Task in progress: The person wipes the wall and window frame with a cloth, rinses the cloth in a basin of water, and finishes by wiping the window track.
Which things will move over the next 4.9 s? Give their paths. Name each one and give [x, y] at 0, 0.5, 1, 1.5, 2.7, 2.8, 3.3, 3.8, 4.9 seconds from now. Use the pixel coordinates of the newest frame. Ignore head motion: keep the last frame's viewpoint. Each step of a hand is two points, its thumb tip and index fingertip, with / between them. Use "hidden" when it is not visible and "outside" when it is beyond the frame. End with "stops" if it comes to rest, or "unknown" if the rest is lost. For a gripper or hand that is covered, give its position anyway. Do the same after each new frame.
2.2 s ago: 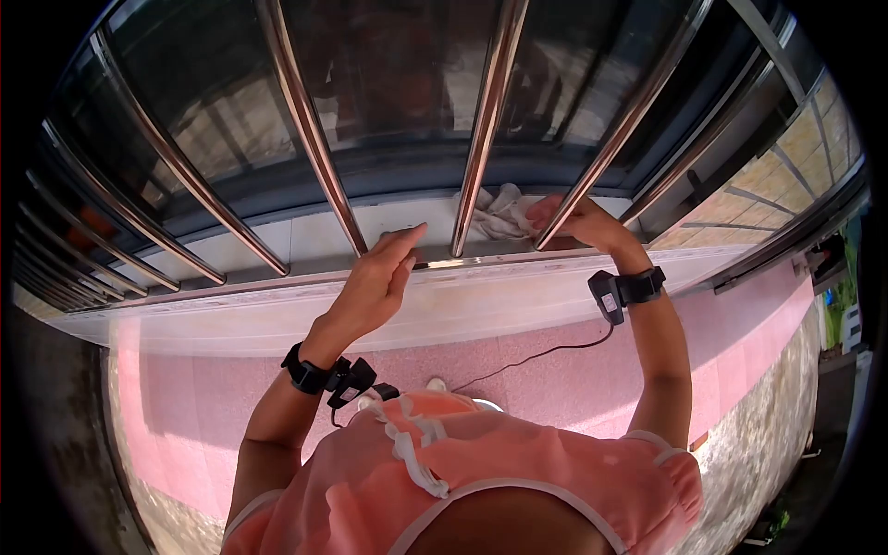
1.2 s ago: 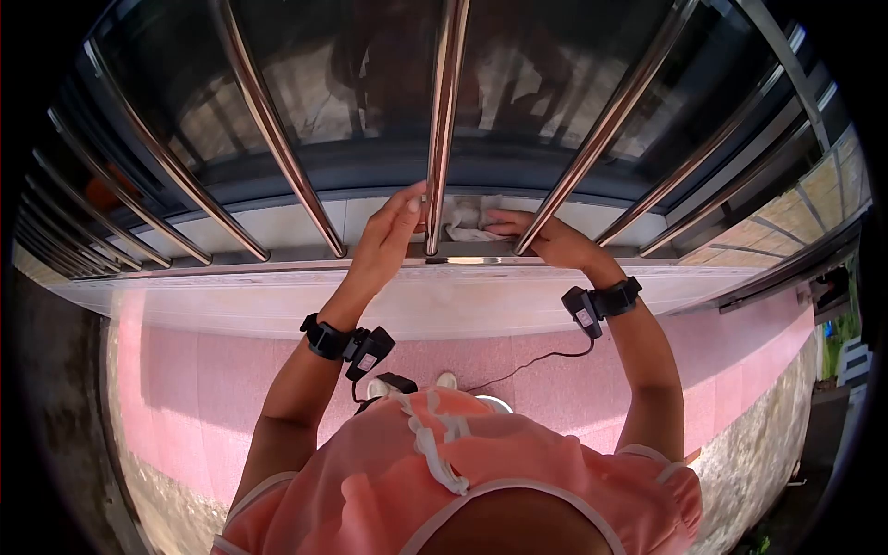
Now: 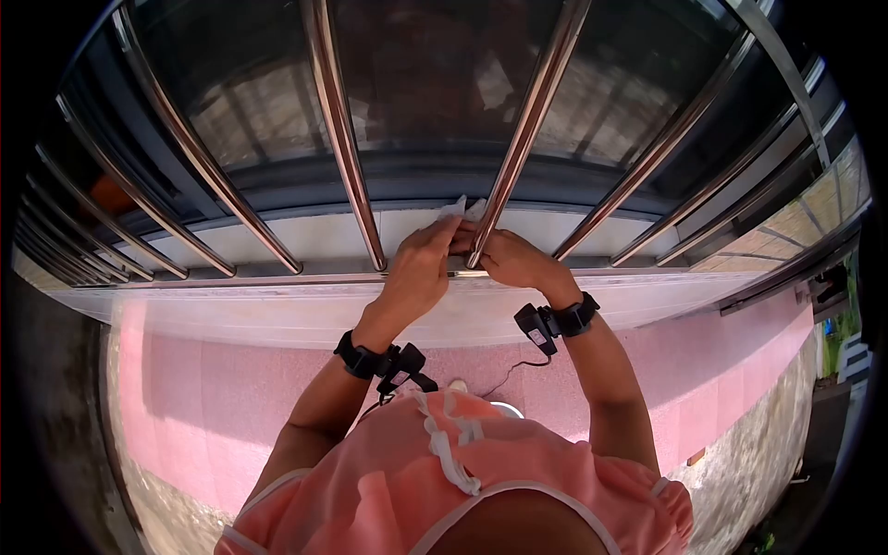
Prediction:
grey-white cloth: [459, 212] [446, 217] [530, 224] [469, 211] [559, 261] [596, 222] [536, 235] [514, 246] hidden
left hand: [445, 247]/[455, 223] [437, 277]/[449, 250] [438, 283]/[452, 251] [426, 271]/[437, 224] [427, 267]/[437, 228] [426, 269]/[438, 229] [427, 268]/[441, 234] [428, 268]/[444, 242] [425, 271]/[444, 253]
right hand: [477, 255]/[454, 244] [477, 246]/[453, 224] [504, 247]/[507, 238] [486, 251]/[458, 237] [586, 282]/[577, 272] [606, 253]/[600, 236] [547, 243]/[546, 240] [515, 239]/[504, 234] [573, 228]/[579, 219]

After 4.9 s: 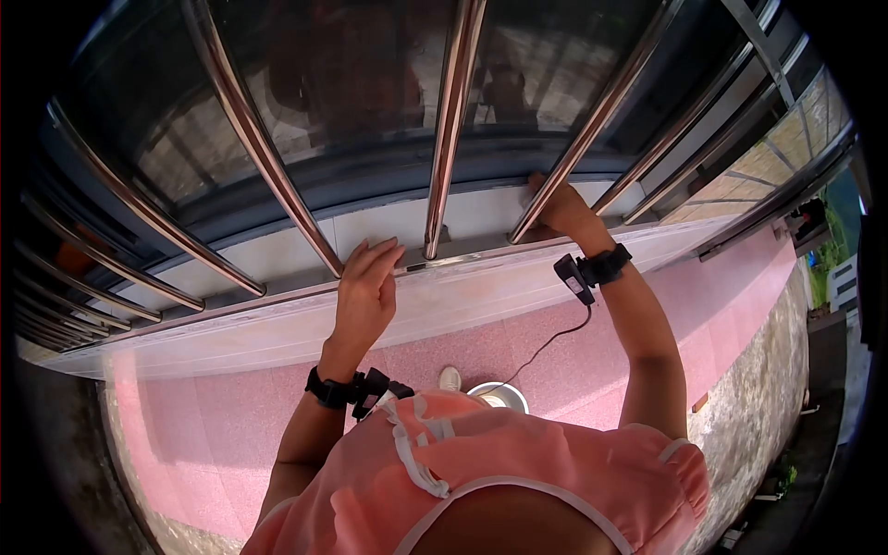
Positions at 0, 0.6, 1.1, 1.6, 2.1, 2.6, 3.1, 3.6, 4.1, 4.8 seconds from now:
grey-white cloth: hidden [487, 207] [520, 215] [497, 238] [435, 219] [441, 239] [430, 313] [346, 275] [284, 245] [281, 251]
left hand: [384, 271]/[400, 249] [386, 271]/[401, 253] [386, 272]/[400, 254] [385, 270]/[400, 254] [385, 275]/[400, 258] [382, 277]/[395, 260] [336, 301]/[347, 283] [253, 321]/[257, 304] [223, 280]/[227, 260] [238, 269]/[242, 243]
right hand: [532, 200]/[537, 190] [500, 211]/[486, 196] [537, 216]/[535, 211] [515, 235]/[519, 234] [456, 222]/[454, 217] [441, 235]/[447, 237] [432, 306]/[445, 305] [371, 212]/[369, 205] [320, 255]/[289, 236] [307, 248]/[290, 235]

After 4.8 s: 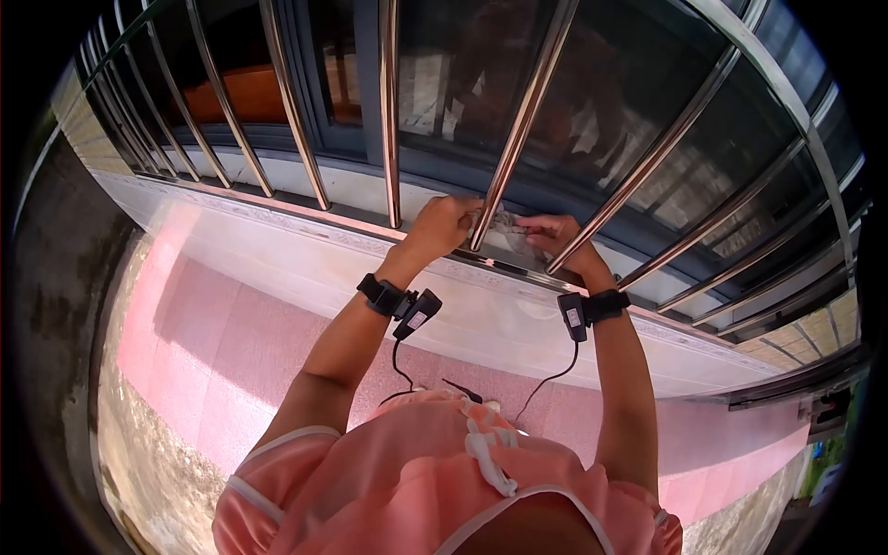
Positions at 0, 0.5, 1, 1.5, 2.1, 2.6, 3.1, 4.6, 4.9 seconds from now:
grey-white cloth: [508, 229] [501, 241] [496, 224] [446, 222] [448, 229] [440, 230] [521, 286] [521, 291] [473, 239]
left hand: [464, 220]/[478, 202] [488, 222]/[497, 217] [443, 227]/[464, 216] [368, 193]/[380, 181] [362, 206]/[376, 168] [323, 229]/[338, 196] [307, 225]/[321, 206] [248, 195]/[253, 178] [257, 213]/[266, 201]
right hand: [527, 239]/[517, 221] [538, 267]/[525, 257] [521, 243]/[514, 218] [451, 219]/[447, 191] [424, 210]/[424, 191] [387, 208]/[365, 197] [445, 241]/[432, 239] [442, 225]/[439, 209] [434, 223]/[414, 210]

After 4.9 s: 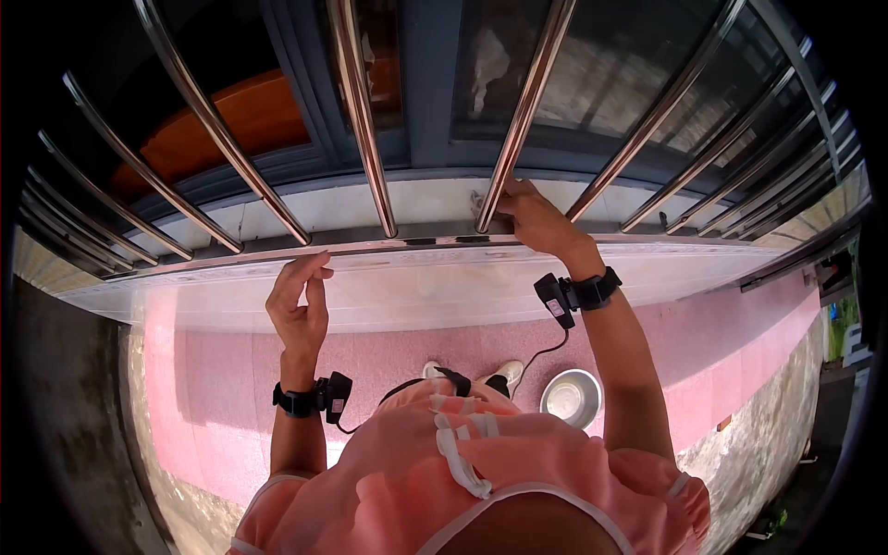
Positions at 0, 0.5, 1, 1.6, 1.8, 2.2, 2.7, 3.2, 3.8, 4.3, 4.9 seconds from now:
grey-white cloth: [483, 205] [543, 299] [570, 375] [567, 403] [567, 403] [567, 403] [567, 403] [570, 403] [565, 409] [564, 402] [572, 412]
left hand: [313, 272]/[324, 255] [352, 292]/[369, 278] [517, 331]/[536, 328] [610, 425]/[613, 421] [608, 421]/[608, 417] [605, 394]/[601, 393] [557, 394]/[562, 391] [564, 391]/[564, 392] [567, 387]/[569, 388] stops
right hand: [513, 212]/[487, 204] [566, 286]/[546, 286] [629, 360]/[624, 355] [629, 464]/[628, 459] [620, 467]/[617, 462] [602, 455]/[599, 452] [560, 426]/[558, 424] [553, 406]/[553, 402] [558, 409]/[556, 418] [557, 401]/[557, 405] [565, 413]/[567, 417]

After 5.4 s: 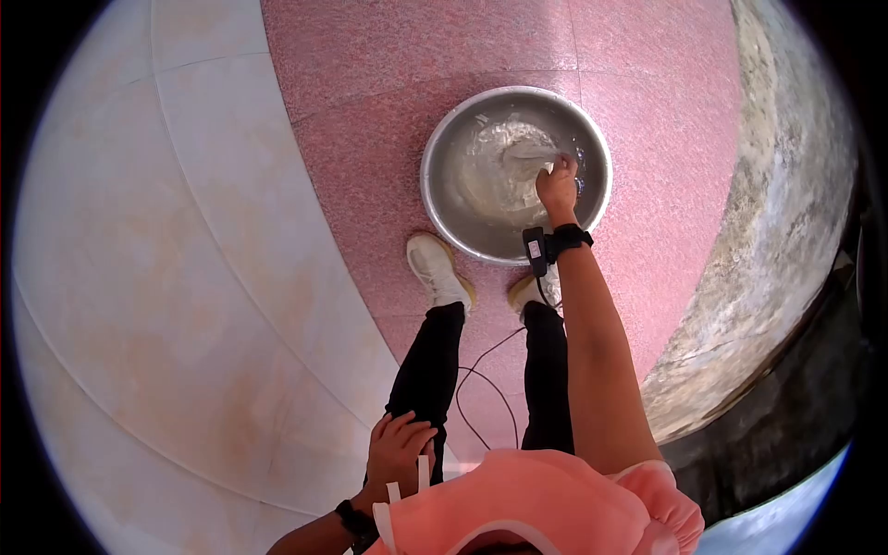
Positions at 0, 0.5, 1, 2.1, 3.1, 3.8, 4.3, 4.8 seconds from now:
grey-white cloth: [531, 154] [524, 151] [553, 239] outside hidden hidden hidden hidden
left hand: [429, 444]/[432, 432] [426, 444]/[431, 431] [431, 453]/[433, 444] outside outside outside outside outside
right hand: [525, 174]/[542, 157] [518, 178]/[515, 160] [538, 240]/[539, 218] outside unknown

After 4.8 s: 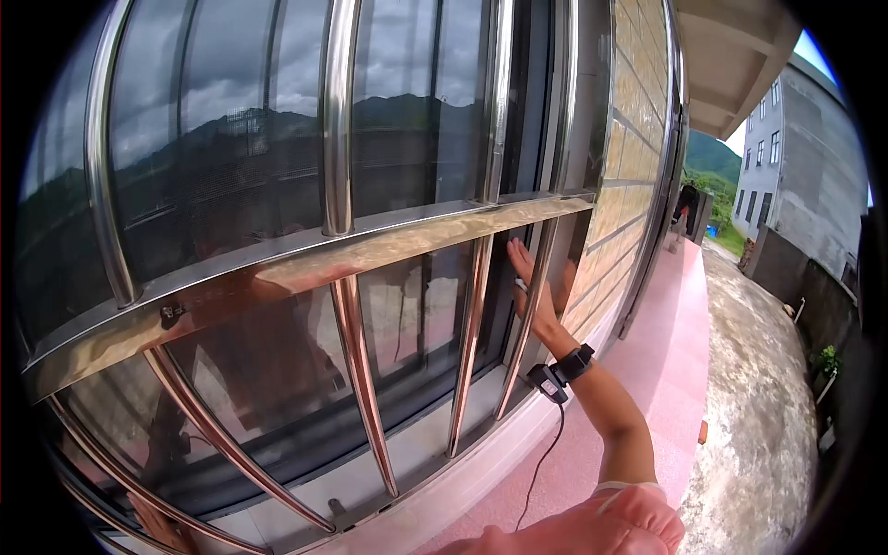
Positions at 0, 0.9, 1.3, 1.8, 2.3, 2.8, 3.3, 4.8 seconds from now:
grey-white cloth: [520, 286] [505, 311] [499, 310] [493, 326] [487, 326] [555, 391] [491, 398] [445, 343]
sliding glass window pane: [277, 298] [256, 307] [197, 317] [181, 331] [159, 339] [191, 367] [230, 376] [230, 376]
blue-grey framed sliding window sash: hidden [478, 289] [444, 292] [441, 300] [440, 310] [435, 306] [435, 319] [424, 303]
left hand: [182, 512]/[136, 491] [147, 514]/[126, 492] [128, 533]/[119, 513] [135, 531]/[137, 505] [146, 540]/[148, 517] outside/[146, 534] outside [521, 430]/[512, 421]
right hand: [522, 288]/[511, 243] [494, 315]/[482, 262] [489, 299]/[488, 261] [479, 319]/[466, 278] [476, 326]/[455, 292] [552, 381]/[538, 383] [481, 379]/[466, 342] [434, 357]/[424, 312]

